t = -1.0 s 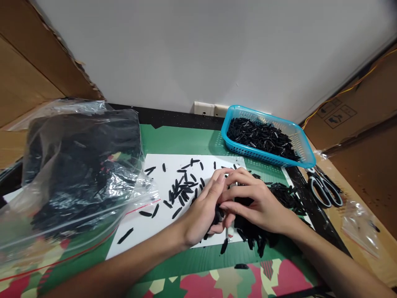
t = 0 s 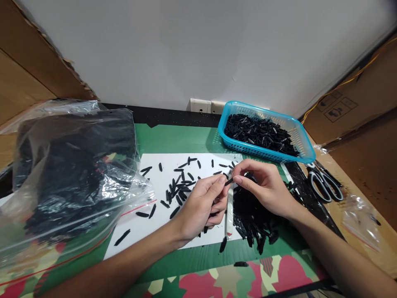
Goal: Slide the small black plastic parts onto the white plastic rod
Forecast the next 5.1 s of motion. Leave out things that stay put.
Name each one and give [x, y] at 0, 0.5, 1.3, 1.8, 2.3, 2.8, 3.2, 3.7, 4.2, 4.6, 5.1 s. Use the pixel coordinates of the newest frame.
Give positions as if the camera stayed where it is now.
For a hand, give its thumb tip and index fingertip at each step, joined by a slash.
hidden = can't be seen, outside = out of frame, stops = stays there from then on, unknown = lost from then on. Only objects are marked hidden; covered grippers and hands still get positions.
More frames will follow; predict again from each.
handful of small black plastic parts: [211, 210] [209, 210] [213, 212] [215, 207] [213, 214] [217, 219] [212, 210] [212, 212] [211, 213] [211, 214] [217, 219]
small black plastic part: [229, 181] [274, 135] hidden hidden hidden hidden hidden hidden hidden hidden hidden
small black plastic part: hidden hidden [224, 193] [231, 180] hidden hidden hidden hidden hidden hidden hidden
left hand: [228, 175]/[225, 197] [216, 170]/[231, 188] [218, 169]/[232, 177] [230, 177]/[224, 196] [220, 171]/[236, 182] [222, 171]/[237, 174] [222, 173]/[231, 192] [232, 181]/[224, 200] [228, 177]/[226, 195] [220, 170]/[236, 178] [227, 172]/[233, 168]
right hand: [234, 176]/[235, 181] [273, 141]/[273, 139] [230, 191]/[230, 193] [235, 183]/[235, 180] [275, 141]/[279, 133] [222, 204]/[221, 214] [243, 176]/[238, 182] [236, 180]/[234, 179] [236, 180]/[236, 181] [282, 138]/[283, 130] [221, 210]/[215, 215]

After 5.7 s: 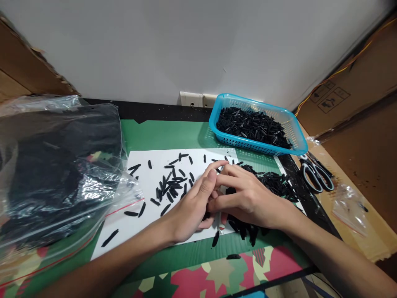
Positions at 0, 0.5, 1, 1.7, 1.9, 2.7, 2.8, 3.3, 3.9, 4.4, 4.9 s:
handful of small black plastic parts: [207, 214] [203, 214] [198, 208] [197, 209] [196, 208] [201, 210] stops
small black plastic part: hidden hidden [222, 177] [222, 175] [266, 128] hidden hidden hidden hidden hidden hidden
small black plastic part: hidden hidden hidden hidden hidden hidden [206, 201] [218, 174] stops
left hand: [217, 168]/[226, 166] [217, 168]/[226, 170] [219, 171]/[217, 191] [217, 169]/[216, 190] [211, 165]/[218, 184] [207, 168]/[223, 172] [208, 166]/[223, 172] [216, 170]/[212, 189] [217, 169]/[214, 175] stops
right hand: [213, 204]/[210, 212] [209, 203]/[211, 208] [226, 180]/[226, 178] [231, 172]/[228, 174] [263, 137]/[262, 134] [207, 212]/[209, 214] [211, 205]/[212, 210] [220, 171]/[221, 179] [223, 170]/[220, 173] [223, 173]/[220, 172] [225, 175]/[222, 174]

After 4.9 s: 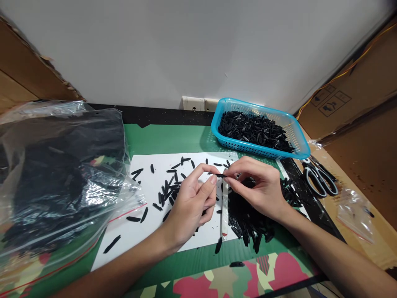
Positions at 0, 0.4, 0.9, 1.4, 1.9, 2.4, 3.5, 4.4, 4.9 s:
small black plastic part: [220, 175] [219, 178] [268, 136] hidden hidden hidden hidden hidden hidden
left hand: [220, 174]/[218, 177] [219, 171]/[216, 191] [207, 165]/[215, 178] [202, 167]/[220, 172] [206, 166]/[220, 175] [210, 167]/[219, 176] [217, 175]/[210, 193] [213, 171]/[212, 193] [203, 166]/[218, 166]
right hand: [228, 179]/[225, 178] [226, 181]/[225, 183] [264, 144]/[264, 140] [199, 223]/[198, 212] [205, 215]/[211, 216] [209, 217]/[205, 217] [226, 183]/[222, 182] [233, 178]/[229, 180] [212, 199]/[207, 198]

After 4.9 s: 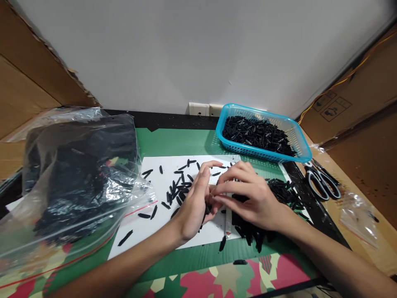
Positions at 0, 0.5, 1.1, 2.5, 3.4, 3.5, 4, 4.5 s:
small black plastic part: hidden hidden hidden hidden [214, 195] [220, 186] [223, 180] [223, 178]
left hand: [209, 167]/[222, 167] [216, 170]/[227, 174] [221, 175]/[219, 193] [195, 165]/[217, 171] [210, 167]/[218, 176] [215, 171]/[220, 185] [220, 175]/[216, 198] [220, 175]/[220, 193]
right hand: [217, 198]/[213, 197] [214, 204]/[220, 206] [228, 178]/[228, 179] [239, 170]/[234, 168] [225, 195]/[219, 197] [229, 185]/[226, 188] [226, 179]/[227, 182] [227, 177]/[227, 182]

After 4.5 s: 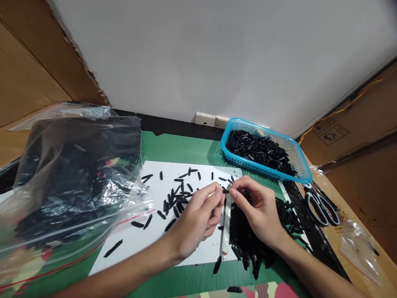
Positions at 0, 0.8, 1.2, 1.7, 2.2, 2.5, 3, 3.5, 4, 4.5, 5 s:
handful of small black plastic parts: hidden [205, 220] [209, 224] [212, 223] [208, 226] hidden hidden hidden hidden hidden hidden
small black plastic part: [226, 190] [271, 154] hidden hidden hidden hidden hidden hidden hidden hidden hidden
left hand: [225, 187]/[222, 206] [218, 181]/[222, 196] [218, 181]/[224, 178] [224, 185]/[232, 192] [226, 187]/[226, 206] [229, 188]/[223, 208] [227, 188]/[222, 207] [232, 193]/[222, 208] [236, 199]/[224, 211] [233, 191]/[220, 212] [228, 189]/[222, 207]
right hand: [231, 190]/[230, 195] [273, 159]/[273, 154] [213, 233]/[207, 227] [223, 218]/[217, 219] [233, 193]/[234, 200] [234, 192]/[234, 198] [234, 196]/[231, 200] [234, 203]/[227, 204] [234, 204]/[228, 207] [237, 199]/[234, 207] [239, 196]/[238, 200]

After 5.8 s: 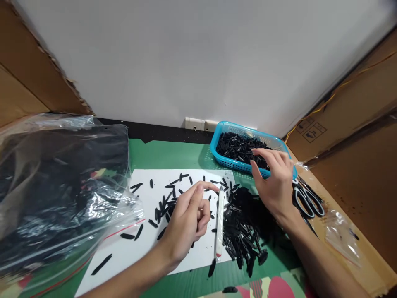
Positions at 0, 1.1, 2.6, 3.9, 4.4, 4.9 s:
handful of small black plastic parts: [198, 216] [188, 222] hidden [199, 231] [199, 228] [199, 226]
small black plastic part: hidden hidden hidden [217, 213] [222, 197] [221, 194]
left hand: [205, 183]/[215, 190] [199, 182]/[206, 190] [217, 191]/[211, 210] [217, 192]/[218, 211] [222, 192]/[216, 206] [219, 194]/[216, 206]
right hand: [253, 163]/[248, 158] [209, 264]/[191, 254] [224, 201]/[219, 197] [226, 223]/[215, 227] [228, 202]/[224, 200] [228, 198]/[224, 196]

